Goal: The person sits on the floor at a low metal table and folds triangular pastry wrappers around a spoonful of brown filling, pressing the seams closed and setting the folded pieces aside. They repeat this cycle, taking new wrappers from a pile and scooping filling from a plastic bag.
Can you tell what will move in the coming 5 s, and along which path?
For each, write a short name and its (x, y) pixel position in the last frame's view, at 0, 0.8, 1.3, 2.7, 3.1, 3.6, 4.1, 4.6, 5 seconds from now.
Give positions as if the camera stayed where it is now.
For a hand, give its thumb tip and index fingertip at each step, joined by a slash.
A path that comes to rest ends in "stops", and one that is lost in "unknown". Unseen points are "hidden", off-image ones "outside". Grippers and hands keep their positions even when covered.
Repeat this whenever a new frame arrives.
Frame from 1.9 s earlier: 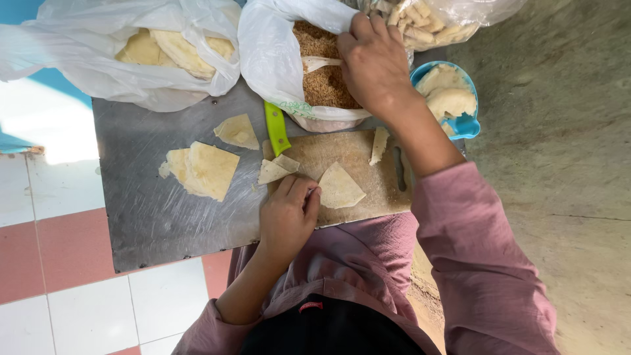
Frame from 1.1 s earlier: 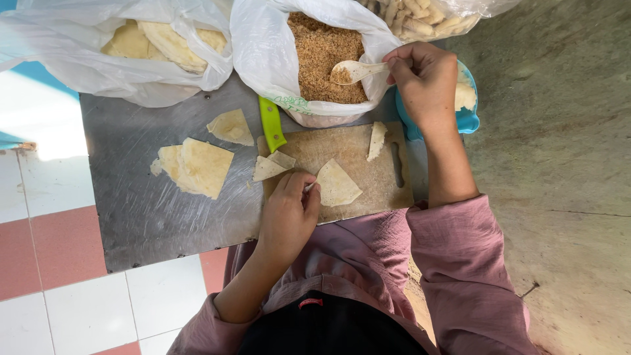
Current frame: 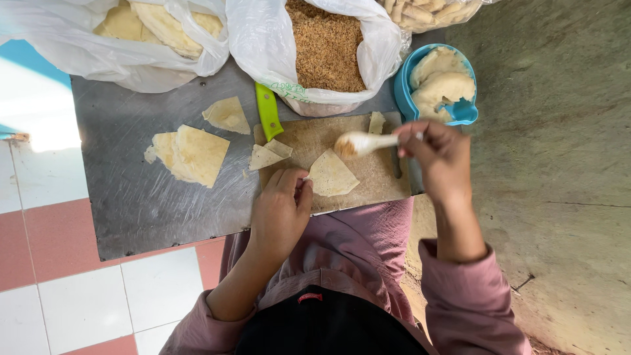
white plastic spoon: (369, 143) (340, 189) (331, 38) (325, 16) stops
triangular pastry wrapper: (331, 176) (335, 172) (338, 175) (330, 169) (330, 166) (332, 168) (330, 165) stops
left hand: (308, 183)/(304, 176) (311, 182)/(309, 179) (319, 184)/(321, 178) (325, 188)/(326, 180) (323, 200)/(325, 180) (330, 173)/(321, 168) (323, 176)/(314, 174) (322, 186)/(321, 174) (315, 177)/(319, 167)
right hand: (405, 136)/(399, 131) (365, 221)/(361, 207) (365, 70)/(368, 30) (338, 194)/(336, 181) (337, 183)/(340, 178) (335, 178)/(342, 175) (335, 177)/(338, 173) (332, 184)/(339, 171) (334, 175)/(335, 160)

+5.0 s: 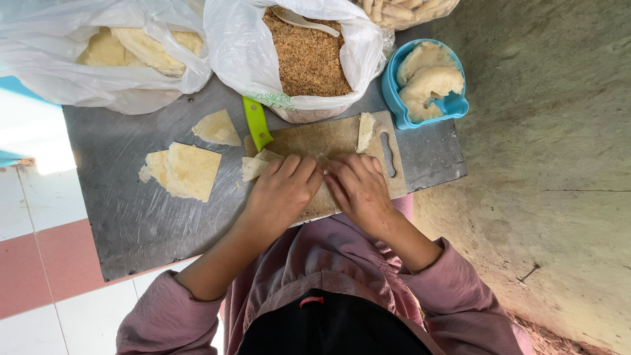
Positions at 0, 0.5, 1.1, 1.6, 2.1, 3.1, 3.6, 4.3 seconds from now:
triangular pastry wrapper: (322, 168) (325, 160) (323, 155) (312, 124) hidden hidden hidden hidden
small torn wrapper scrap: (256, 165) (256, 165) (256, 165) (256, 165) (260, 163) (321, 177) (211, 168) hidden
stack of pastry wrappers: (183, 171) (183, 171) (183, 171) (183, 171) (183, 171) (183, 171) (183, 171) (199, 170)
left hand: (308, 184)/(311, 173) (310, 192)/(322, 162) (306, 170)/(318, 151) (210, 160)/(203, 136) (257, 173)/(251, 159) (309, 186)/(309, 163) (203, 166)/(205, 160) (172, 167)/(155, 158)
right hand: (326, 180)/(327, 165) (329, 181)/(326, 160) (330, 167)/(331, 144) (326, 133)/(327, 121) unknown

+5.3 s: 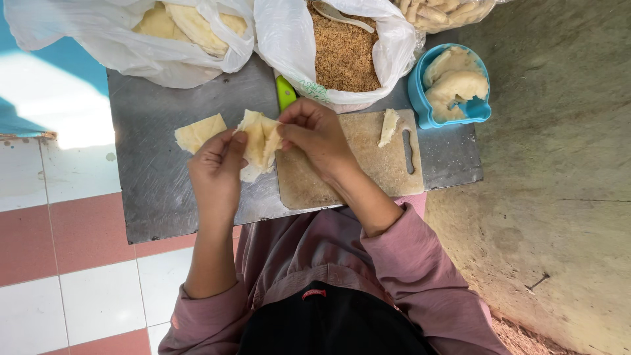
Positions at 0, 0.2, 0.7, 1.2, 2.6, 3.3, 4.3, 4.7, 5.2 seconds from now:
white plastic spoon: (341, 18) (341, 18) (341, 18) (341, 18) (341, 18) (341, 18) (341, 18) (338, 15) (361, 50)
wedge-shaped pastry wrapper piece: hidden (290, 129) (318, 138) stops
stack of pastry wrappers: (254, 143) (222, 136) stops
triangular pastry wrapper: hidden hidden (255, 136) (277, 144) (371, 177) (354, 174) stops
left hand: (240, 133)/(243, 127) (202, 133)/(212, 130) (251, 157)/(249, 144) (236, 152)/(238, 137) (365, 176)/(361, 170) (344, 171)/(340, 164) (338, 175)/(334, 171) stops
right hand: (280, 127)/(282, 122) (307, 123)/(309, 118) (264, 157)/(268, 142) (323, 129)/(315, 124) (435, 141)/(440, 128) (405, 166)/(393, 148) (386, 156)/(369, 142) (371, 26)/(370, 20) (391, 49)/(385, 35)

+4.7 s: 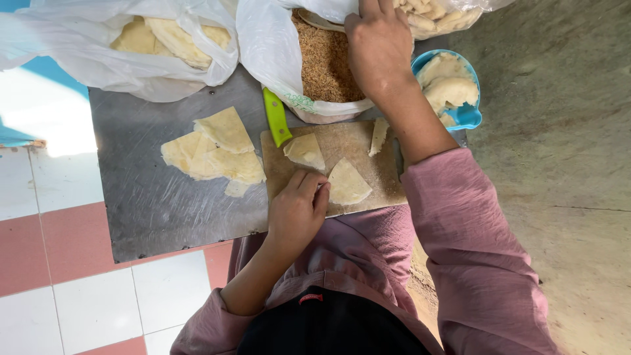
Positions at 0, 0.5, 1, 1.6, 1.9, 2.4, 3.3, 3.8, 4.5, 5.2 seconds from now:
white plastic spoon: (324, 24) (348, 60) (358, 71) (378, 79) (372, 165) (345, 197) (331, 29) stops
triangular pastry wrapper: (347, 184) (347, 184) (347, 184) (347, 184) (340, 186) (340, 183) (337, 184) (336, 183) (335, 179) (337, 177)
left hand: (327, 186)/(324, 183) (325, 183)/(321, 181) (322, 185)/(317, 181) (321, 187)/(318, 182) (319, 192)/(315, 186) (321, 194)/(319, 187) (325, 195)/(324, 186) (329, 195)/(330, 188) (328, 201)/(332, 190) (336, 192)/(330, 188)
right hand: (358, 35)/(357, 29) (378, 60)/(371, 46) (388, 70)/(382, 65) (423, 76)/(415, 73) (416, 157)/(409, 153) (378, 223)/(373, 216) (355, 194)/(365, 191) (345, 189)/(350, 179) (348, 212)/(343, 193) (345, 197)/(349, 191)

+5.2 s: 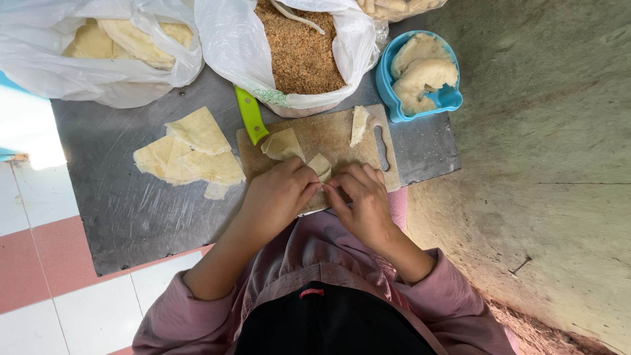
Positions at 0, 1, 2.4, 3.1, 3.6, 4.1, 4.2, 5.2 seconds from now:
stack of pastry wrappers: (189, 153) (189, 153) (189, 153) (189, 153) (189, 153) (203, 153) (194, 152) (188, 164)
triangular pastry wrapper: (319, 171) (320, 168) (318, 167) (310, 155) (343, 80) hidden hidden hidden
left hand: (318, 186)/(312, 183) (314, 180)/(307, 175) (309, 198)/(305, 167) (290, 155)/(294, 118) (258, 148)/(257, 127) (173, 152)/(164, 135) (150, 144)/(147, 125) (282, 178)/(280, 165)
right hand: (327, 190)/(331, 184) (323, 185)/(327, 179) (334, 195)/(326, 166) (327, 166)/(320, 144) (364, 94)/(372, 84) unknown

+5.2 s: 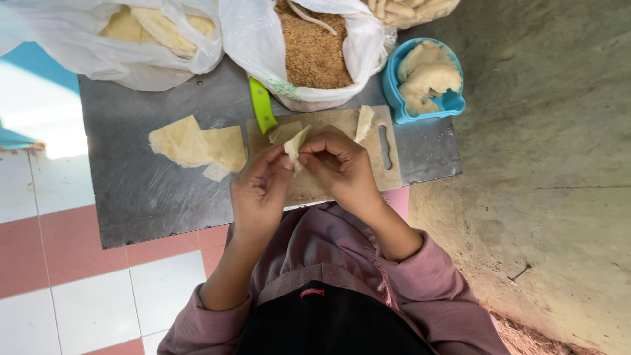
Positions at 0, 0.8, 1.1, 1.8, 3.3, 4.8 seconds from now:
triangular pastry wrapper: (296, 147) (312, 223) (327, 231) (341, 236) (330, 170) (322, 176)
left hand: (288, 163)/(286, 151) (300, 231)/(302, 215) (316, 239)/(320, 224) (292, 231)/(301, 228) (319, 181)/(311, 175) (311, 172)/(302, 144)
right hand: (303, 162)/(302, 154) (316, 229)/(316, 224) (333, 241)/(331, 236) (392, 236)/(391, 240) (428, 105)/(426, 101) (347, 177)/(315, 156)

